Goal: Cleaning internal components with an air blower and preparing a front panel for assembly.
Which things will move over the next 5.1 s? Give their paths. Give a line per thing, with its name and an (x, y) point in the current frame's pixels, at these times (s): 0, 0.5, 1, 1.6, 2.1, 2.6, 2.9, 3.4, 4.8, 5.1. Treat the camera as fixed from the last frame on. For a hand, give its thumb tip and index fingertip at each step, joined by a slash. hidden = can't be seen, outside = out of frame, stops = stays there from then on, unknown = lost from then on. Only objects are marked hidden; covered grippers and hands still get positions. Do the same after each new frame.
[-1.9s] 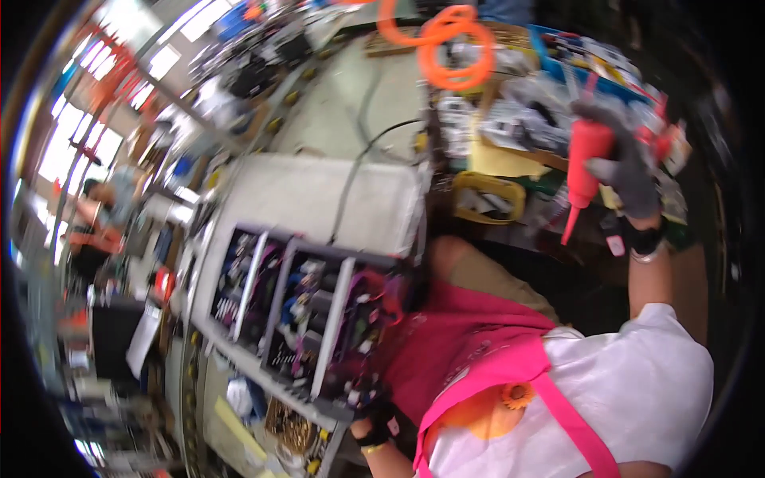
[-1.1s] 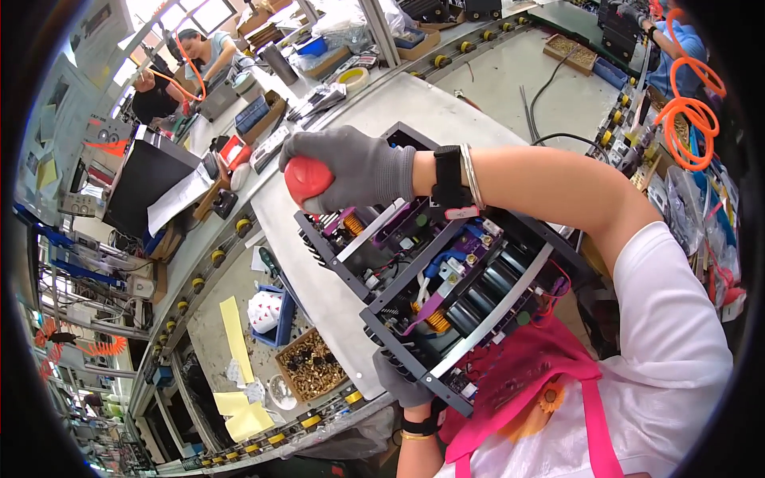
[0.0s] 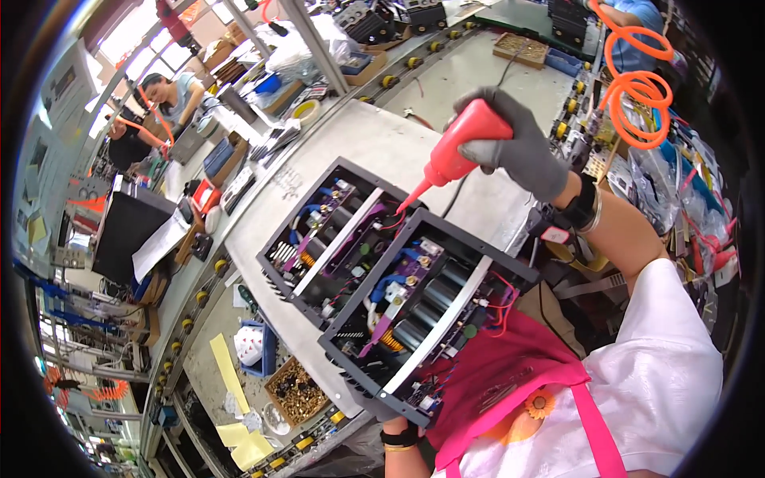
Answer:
red squeeze bottle with nozzle: (460, 146) (487, 171) (419, 164) (422, 169) (359, 220) (362, 251) (357, 256) (325, 264) (339, 177) (300, 206)
open black chassis with purple circuit boards: (338, 239) (338, 239) (338, 239) (338, 239) (338, 239) (338, 239) (338, 239) (338, 239) (316, 228) (312, 224)
left hand: (386, 370)/(379, 362) (392, 391)/(403, 372) (387, 391)/(392, 372) (395, 374)/(385, 364) (390, 368)/(378, 365) (341, 362)/(345, 351) (319, 321)/(321, 310) (328, 315)/(336, 311) (283, 274)/(292, 277) (268, 276)/(281, 261)
right hand: (467, 147)/(460, 112) (494, 170)/(481, 132) (420, 171)/(413, 135) (421, 175)/(415, 138) (362, 243)/(336, 203) (369, 270)/(339, 243) (365, 273)/(330, 245) (333, 286)/(301, 250) (344, 205)/(325, 143) (297, 231)/(276, 191)

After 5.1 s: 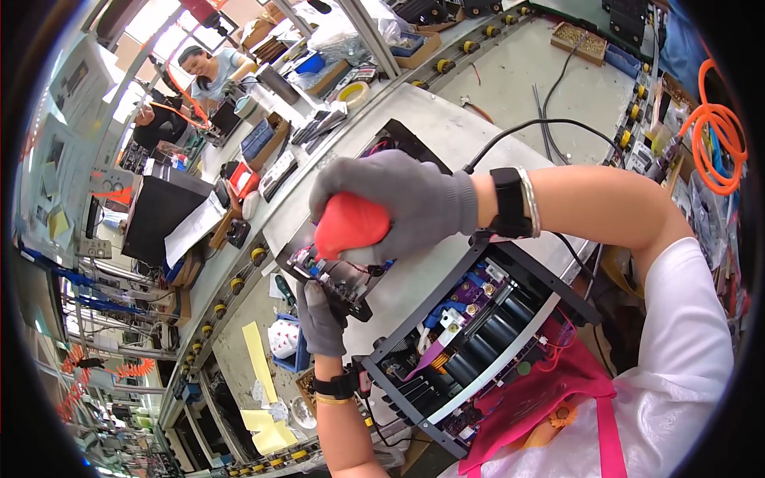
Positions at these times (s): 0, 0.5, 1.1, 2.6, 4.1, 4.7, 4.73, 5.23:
red squeeze bottle with nozzle: (350, 225) (339, 243) (360, 234) (400, 253) (461, 399) (612, 343) (629, 331) (636, 310)
open black chassis with purple circuit boards: (359, 227) (360, 225) (355, 222) (336, 207) stops
open black chassis with purple circuit boards: (478, 341) (478, 341) (478, 341) (478, 341) (470, 320) (457, 325) (455, 321) (469, 330)
left hand: (308, 285)/(322, 265) (297, 290)/(322, 272) (309, 282)/(329, 278) (380, 376)/(395, 380) (403, 364)/(384, 354) (400, 367)/(400, 358) (401, 366)/(401, 359) (405, 389)/(429, 377)
right hand: (346, 253)/(322, 207) (339, 271)/(311, 227) (359, 263)/(335, 209) (406, 268)/(385, 246) (452, 405)/(457, 393) (613, 354)/(650, 286) (630, 343)/(662, 275) (642, 317)/(655, 265)

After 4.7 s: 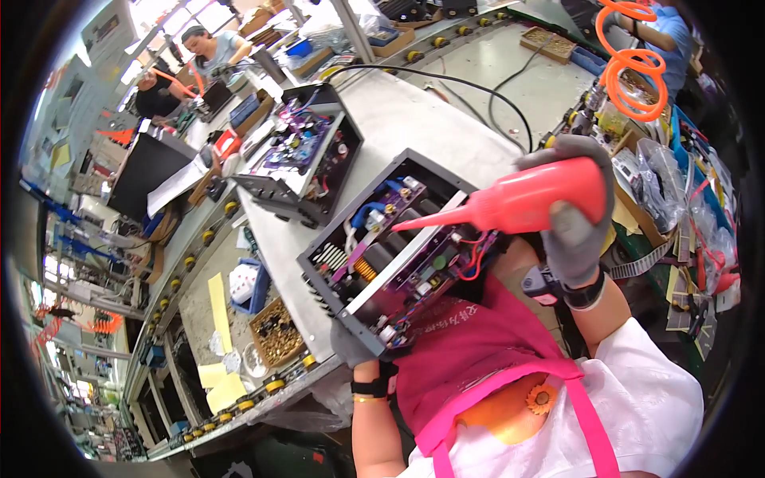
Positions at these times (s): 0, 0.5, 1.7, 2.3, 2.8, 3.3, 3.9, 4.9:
red squeeze bottle with nozzle: (532, 200) (558, 216) (558, 266) (505, 288) (485, 331) (481, 341) (515, 312) (450, 306)
open black chassis with purple circuit boards: (394, 251) (402, 258) hidden (406, 260) (408, 255) (408, 253) (404, 239) (410, 239)
left hand: (350, 311)/(350, 306) (351, 333)/(374, 322) unknown
right hand: (536, 210)/(555, 146) (565, 219)/(575, 177) (556, 278)/(583, 229) (498, 298)/(516, 262) (477, 344)/(491, 309) (472, 345)/(476, 319) (521, 344)/(561, 302) (435, 339)/(448, 285)

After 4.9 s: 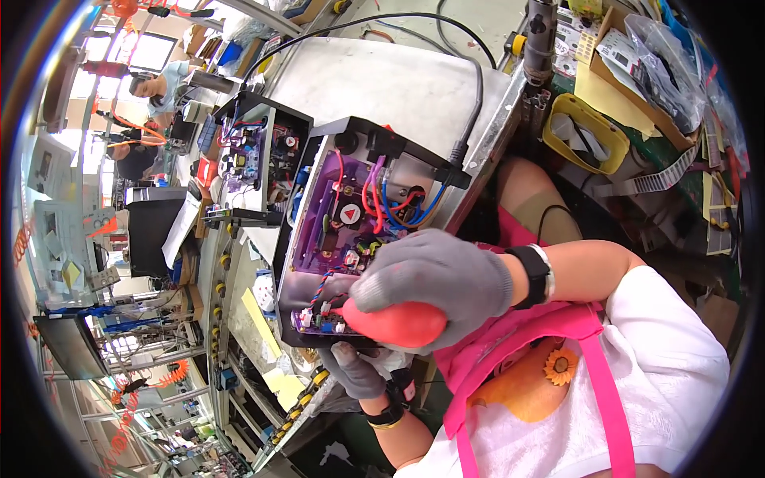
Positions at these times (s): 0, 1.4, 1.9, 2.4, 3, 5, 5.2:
red squeeze bottle with nozzle: (392, 321) (452, 283) (424, 290) (517, 195) (731, 192) (715, 195) (715, 195)
open black chassis with purple circuit boards: (359, 233) (313, 218) stops
left hand: (333, 350)/(319, 308) (268, 321)/(300, 298) (287, 360)/(310, 346) (267, 317)/(265, 319) (349, 165)/(340, 164) (453, 307)/(427, 292) (454, 306)/(428, 289)
right hand: (391, 351)/(370, 311) (461, 308)/(456, 266) (432, 303)/(414, 283) (550, 194)/(535, 144) unknown

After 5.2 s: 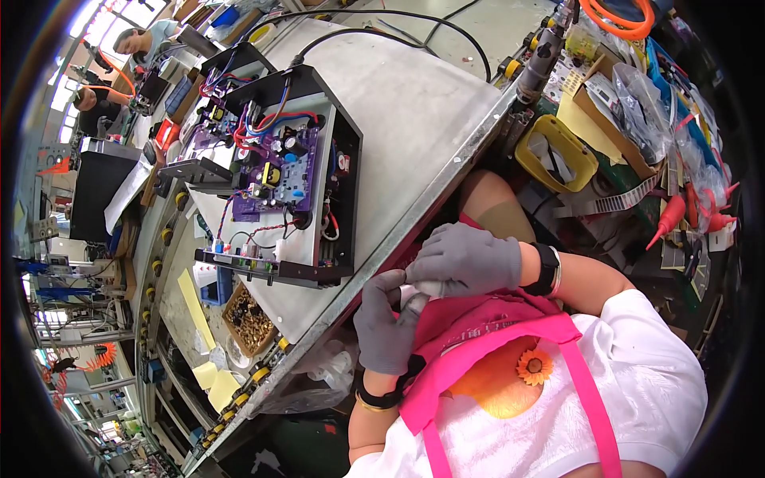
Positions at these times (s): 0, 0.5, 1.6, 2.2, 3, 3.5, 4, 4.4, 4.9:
open black chassis with purple circuit boards: (218, 119) (218, 119) (218, 119) (218, 119) (218, 119) (218, 119) (220, 132) stops
open black chassis with purple circuit boards: (289, 182) (289, 182) (289, 182) (289, 182) (291, 178) (293, 177) (298, 187) (307, 172) (279, 203)
small white sticker sheet: (414, 294) (411, 294) hidden (248, 347) (221, 297) (209, 306) stops
left hand: (424, 296)/(397, 278) (421, 299)/(391, 271) (414, 313)/(410, 297) (252, 357)/(232, 348) (219, 305)/(201, 317) (360, 305)/(288, 276) (210, 167)/(196, 178) (202, 187)/(191, 172) (189, 184)/(183, 169)
right hand: (423, 295)/(427, 279) (417, 288)/(417, 277) (393, 358)/(376, 347) (355, 287)/(337, 263) (294, 77)/(298, 69) (320, 82)/(344, 71) (339, 96)/(357, 75) (344, 90)/(364, 72) (332, 85)/(329, 77)

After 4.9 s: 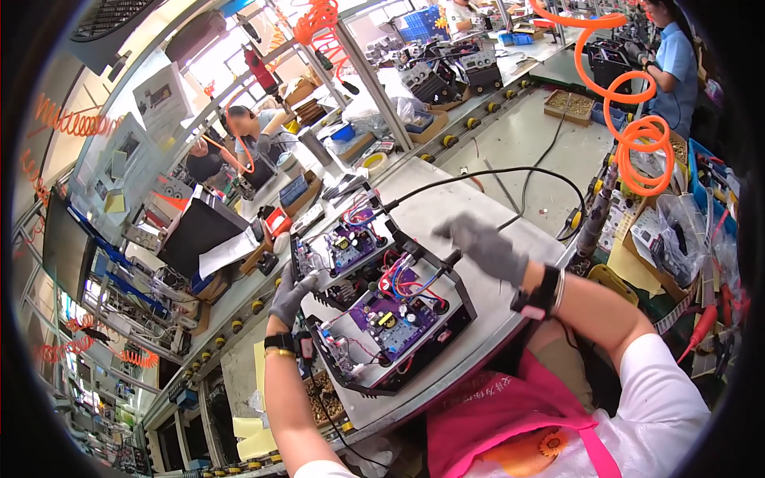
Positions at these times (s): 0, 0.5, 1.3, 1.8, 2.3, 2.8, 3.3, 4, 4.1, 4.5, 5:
open black chassis with purple circuit boards: (344, 245) (346, 245) (433, 257) (447, 249) (447, 219) (465, 216) (458, 254) stops
open black chassis with purple circuit boards: (391, 320) (394, 318) (353, 322) (362, 314) (373, 305) (356, 316) (377, 301) stops
left hand: (308, 278)/(303, 263) (365, 380)/(336, 368) (286, 294)/(302, 284) (298, 289)/(298, 281) (305, 290)/(284, 288) (297, 292)/(292, 283) (321, 280)/(314, 262) (460, 293)/(449, 276) (460, 292)/(449, 276) (450, 283)/(442, 274) (457, 283)/(445, 276)
right hand: (445, 243)/(443, 234) (437, 206)/(441, 212) (469, 380)/(477, 366) (461, 321)/(446, 308) (462, 158)/(468, 154) (505, 236)/(514, 228) (442, 362)/(445, 341) (480, 260)/(474, 256) (479, 261)/(475, 255) (476, 264)/(472, 254) (482, 271)/(488, 266)

